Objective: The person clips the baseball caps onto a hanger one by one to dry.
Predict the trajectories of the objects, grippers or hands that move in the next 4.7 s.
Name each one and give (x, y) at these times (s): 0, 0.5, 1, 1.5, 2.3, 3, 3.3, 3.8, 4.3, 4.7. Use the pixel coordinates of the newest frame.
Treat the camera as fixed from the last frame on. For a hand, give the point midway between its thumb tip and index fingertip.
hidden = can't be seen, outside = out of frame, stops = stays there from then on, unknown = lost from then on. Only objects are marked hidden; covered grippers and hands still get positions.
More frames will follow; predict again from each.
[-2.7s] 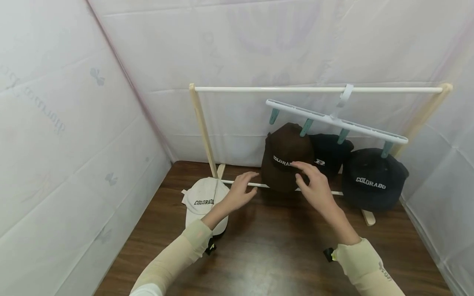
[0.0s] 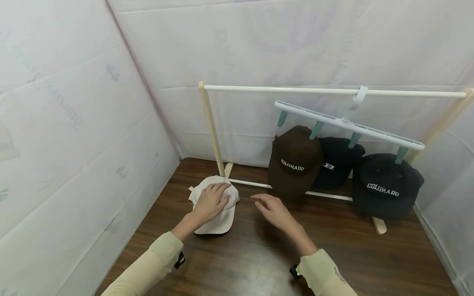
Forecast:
left hand: (224, 191) (219, 187) (214, 185) (211, 181) (205, 176) (201, 176) (203, 177) (203, 178) (203, 182) (203, 183)
right hand: (246, 201) (241, 197) (236, 195) (233, 193) (232, 191) (228, 187) (226, 186) stops

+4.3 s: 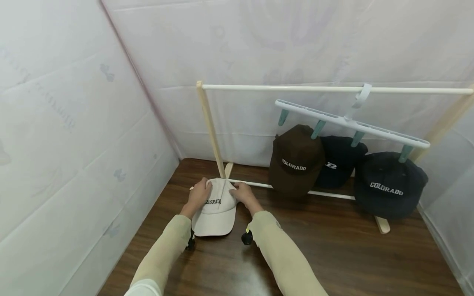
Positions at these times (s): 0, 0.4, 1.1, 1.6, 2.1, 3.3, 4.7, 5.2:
white Colorado baseball cap: (216, 206) (216, 207) (218, 206) (219, 207) (219, 207) (220, 207) (232, 201) (235, 200)
left hand: (203, 183) (203, 183) (204, 185) (204, 185) (204, 186) (205, 179) (217, 175) (221, 173)
right hand: (225, 188) (224, 188) (226, 192) (227, 192) (227, 192) (223, 183) (236, 175) (239, 174)

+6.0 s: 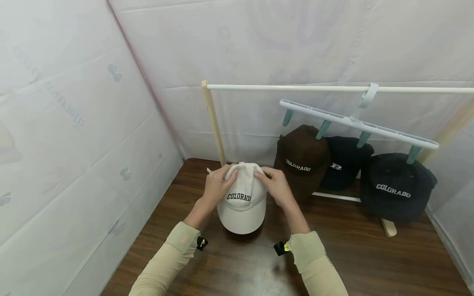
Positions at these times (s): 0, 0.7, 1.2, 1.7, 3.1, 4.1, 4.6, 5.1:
white Colorado baseball cap: (242, 198) (252, 197) (256, 196) (257, 197) (258, 192) (258, 179) (256, 175) (256, 169)
left hand: (231, 171) (243, 171) (249, 174) (246, 171) (247, 167) (251, 149) (250, 144) (252, 138)
right hand: (248, 172) (262, 170) (267, 167) (268, 167) (267, 161) (267, 150) (267, 145) (267, 141)

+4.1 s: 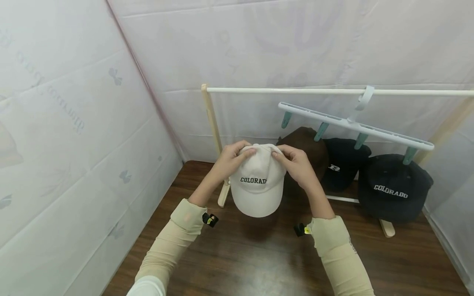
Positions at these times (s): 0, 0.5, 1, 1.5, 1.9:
white Colorado baseball cap: (257, 180) (255, 176) (255, 171) (255, 167) hidden
left hand: (250, 151) (250, 146) (251, 140) (252, 137) unknown
right hand: (266, 152) (266, 147) (266, 142) (268, 138) unknown

